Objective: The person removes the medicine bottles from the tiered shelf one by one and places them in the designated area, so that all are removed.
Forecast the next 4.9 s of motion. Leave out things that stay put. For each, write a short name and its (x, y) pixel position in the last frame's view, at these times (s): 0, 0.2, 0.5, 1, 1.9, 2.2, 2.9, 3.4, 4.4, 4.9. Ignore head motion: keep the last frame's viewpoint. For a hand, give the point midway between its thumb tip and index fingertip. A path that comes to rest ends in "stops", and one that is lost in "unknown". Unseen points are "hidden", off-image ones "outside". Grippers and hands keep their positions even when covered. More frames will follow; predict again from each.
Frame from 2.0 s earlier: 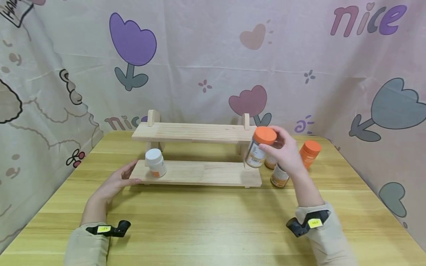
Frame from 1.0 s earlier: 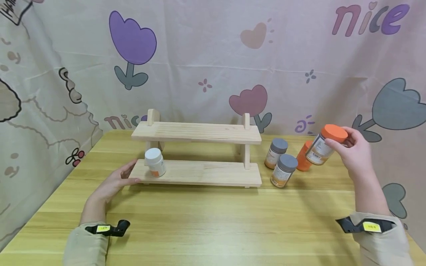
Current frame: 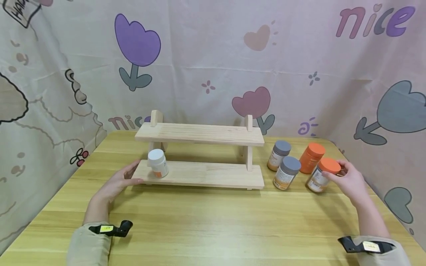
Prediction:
right hand: (328, 167) (327, 169) (327, 169) (331, 165) (308, 142) (290, 137) (228, 144) (196, 149) (157, 158) (148, 159)

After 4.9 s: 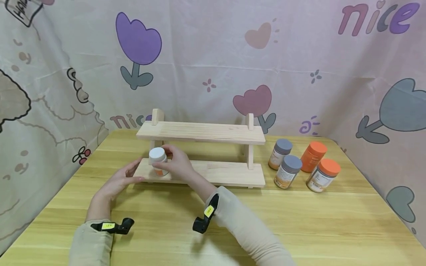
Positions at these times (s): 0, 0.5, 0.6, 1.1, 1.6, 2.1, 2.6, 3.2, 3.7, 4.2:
small white medicine bottle: (159, 161) (159, 163) (159, 162) (169, 164) (182, 173) (201, 175) (226, 174) (255, 166) (285, 152) (319, 142)
right hand: (149, 158) (147, 159) (148, 159) (158, 158) (173, 168) (193, 172) (218, 170) (250, 160) (284, 144) (321, 135)

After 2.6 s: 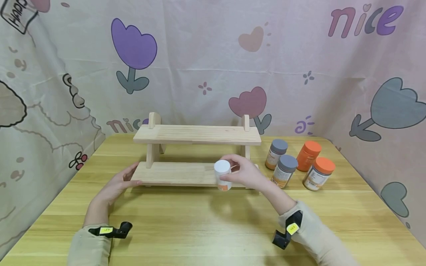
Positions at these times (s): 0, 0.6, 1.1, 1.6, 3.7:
small white medicine bottle: (223, 175) (252, 166) (281, 151) (314, 141) hidden
right hand: (216, 171) (247, 160) (279, 144) (314, 134) unknown

